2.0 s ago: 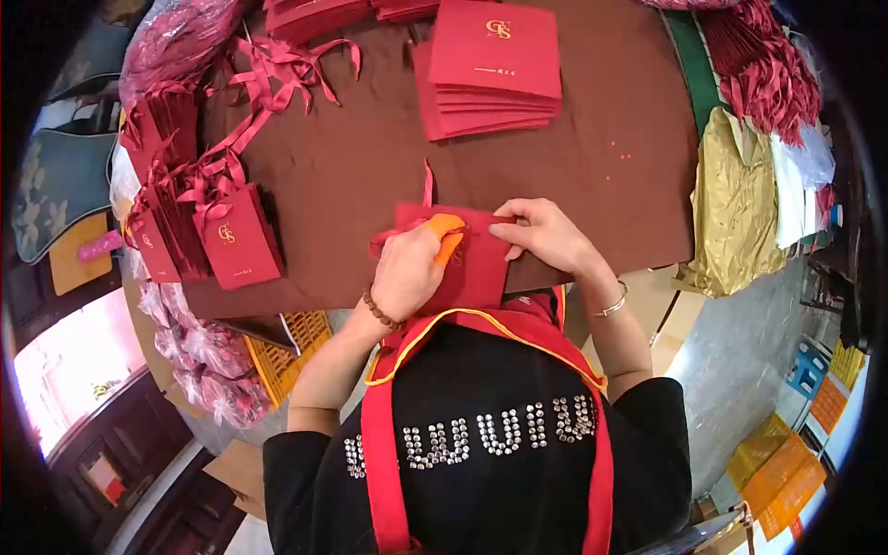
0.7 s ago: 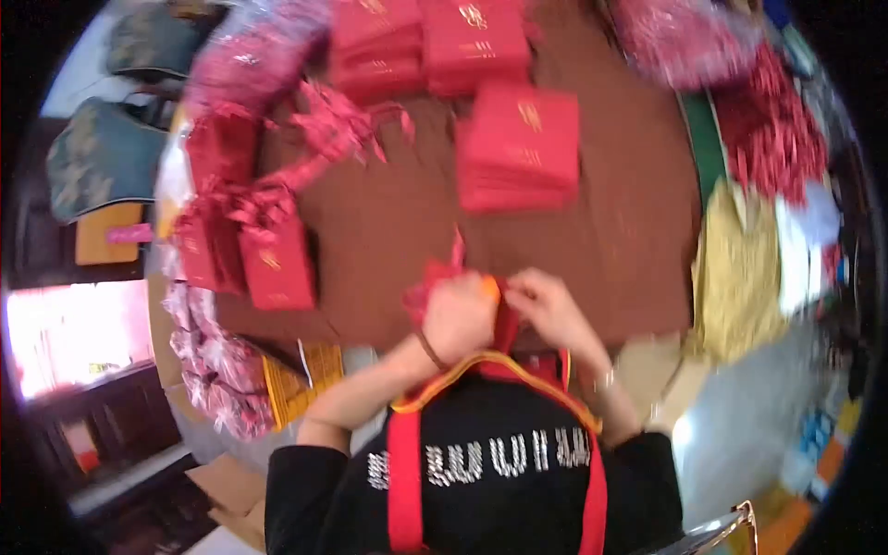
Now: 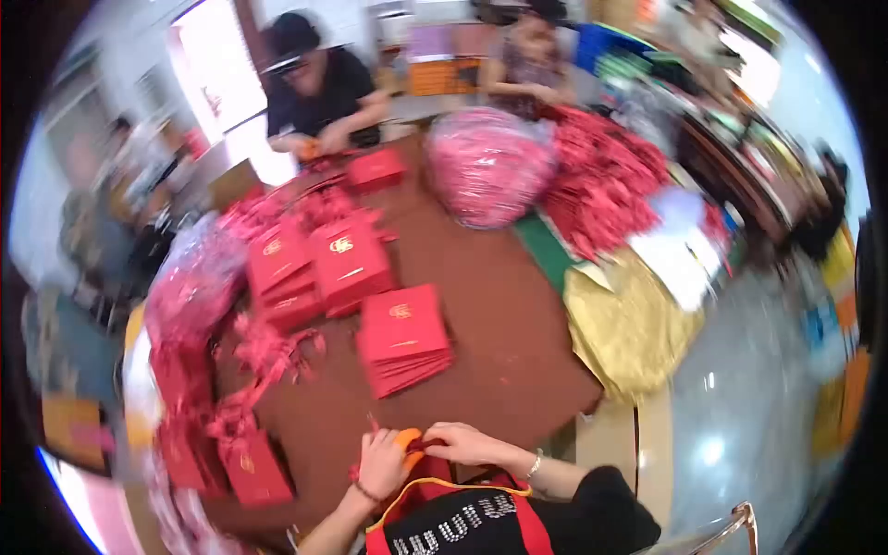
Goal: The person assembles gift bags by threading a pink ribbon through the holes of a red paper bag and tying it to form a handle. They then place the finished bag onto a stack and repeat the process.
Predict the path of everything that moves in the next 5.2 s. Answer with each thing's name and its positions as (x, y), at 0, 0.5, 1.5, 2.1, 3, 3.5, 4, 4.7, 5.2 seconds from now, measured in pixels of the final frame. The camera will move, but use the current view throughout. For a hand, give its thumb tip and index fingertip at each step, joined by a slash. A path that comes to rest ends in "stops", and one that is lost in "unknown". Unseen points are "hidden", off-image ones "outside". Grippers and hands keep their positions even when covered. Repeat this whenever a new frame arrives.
red paper gift bag: (423, 465) (412, 461) (413, 474) (418, 475) (416, 474) (403, 456) (436, 436) (434, 437) (435, 458)
pink satin ribbon: (375, 427) (391, 440) (425, 464) (426, 463) (426, 446) (422, 419) (413, 380) (410, 383) (415, 399)
left hand: (440, 448)/(440, 432) (430, 432)/(438, 429) (423, 435)/(430, 424) (428, 435)/(434, 421) (423, 408)/(434, 396) (368, 368)/(360, 339) (387, 407)/(382, 390) (339, 351)/(339, 344) (301, 380)/(312, 376)
right hand: (448, 445)/(446, 436) (436, 451)/(444, 441) (433, 452)/(433, 446) (435, 449)/(436, 445) (430, 460)/(431, 439) (431, 440)/(439, 413) (459, 397)/(459, 391) (437, 405)/(437, 402) (415, 415)/(411, 404)

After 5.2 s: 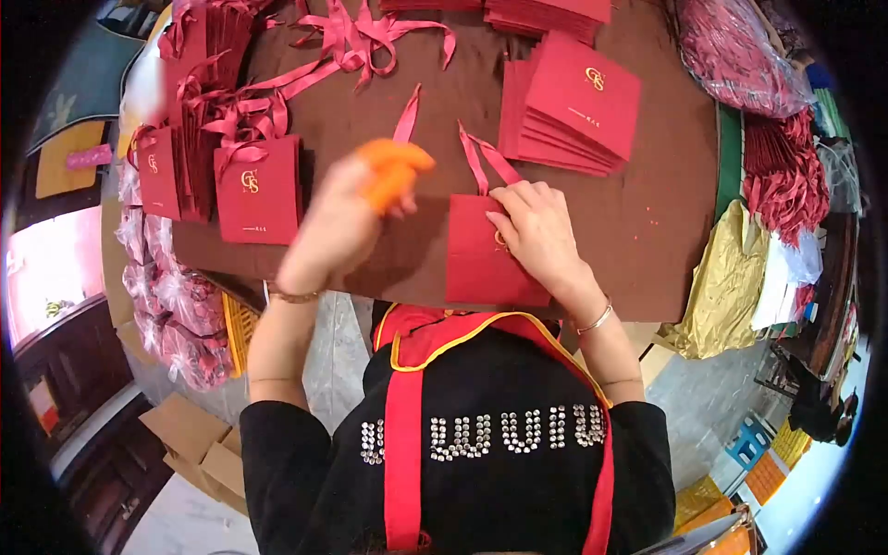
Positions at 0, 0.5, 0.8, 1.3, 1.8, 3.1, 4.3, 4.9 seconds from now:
red paper gift bag: (493, 253) (493, 253) (493, 253) (493, 253) (474, 287) (481, 298) (457, 288) (460, 286)
pink satin ribbon: (495, 164) (495, 164) (495, 164) (495, 164) (482, 198) (478, 203) (506, 205) (501, 201)
pink satin ribbon: (405, 128) (426, 163) (428, 165) (464, 112) (357, 251) (372, 250) (388, 273) (411, 271)
left hand: (330, 128)/(353, 120) (478, 204)/(490, 201) (481, 228)/(491, 215) (267, 203)/(266, 177) (439, 255)/(440, 245) (450, 263)/(448, 253) (448, 241)/(449, 237) (471, 203)/(470, 202)
right hand: (497, 211)/(497, 193) (500, 248)/(513, 235) (494, 252)/(508, 237) (498, 248)/(505, 233) (490, 236)/(485, 225) (475, 243)/(469, 234) (463, 266)/(468, 254) (460, 267)/(458, 251)

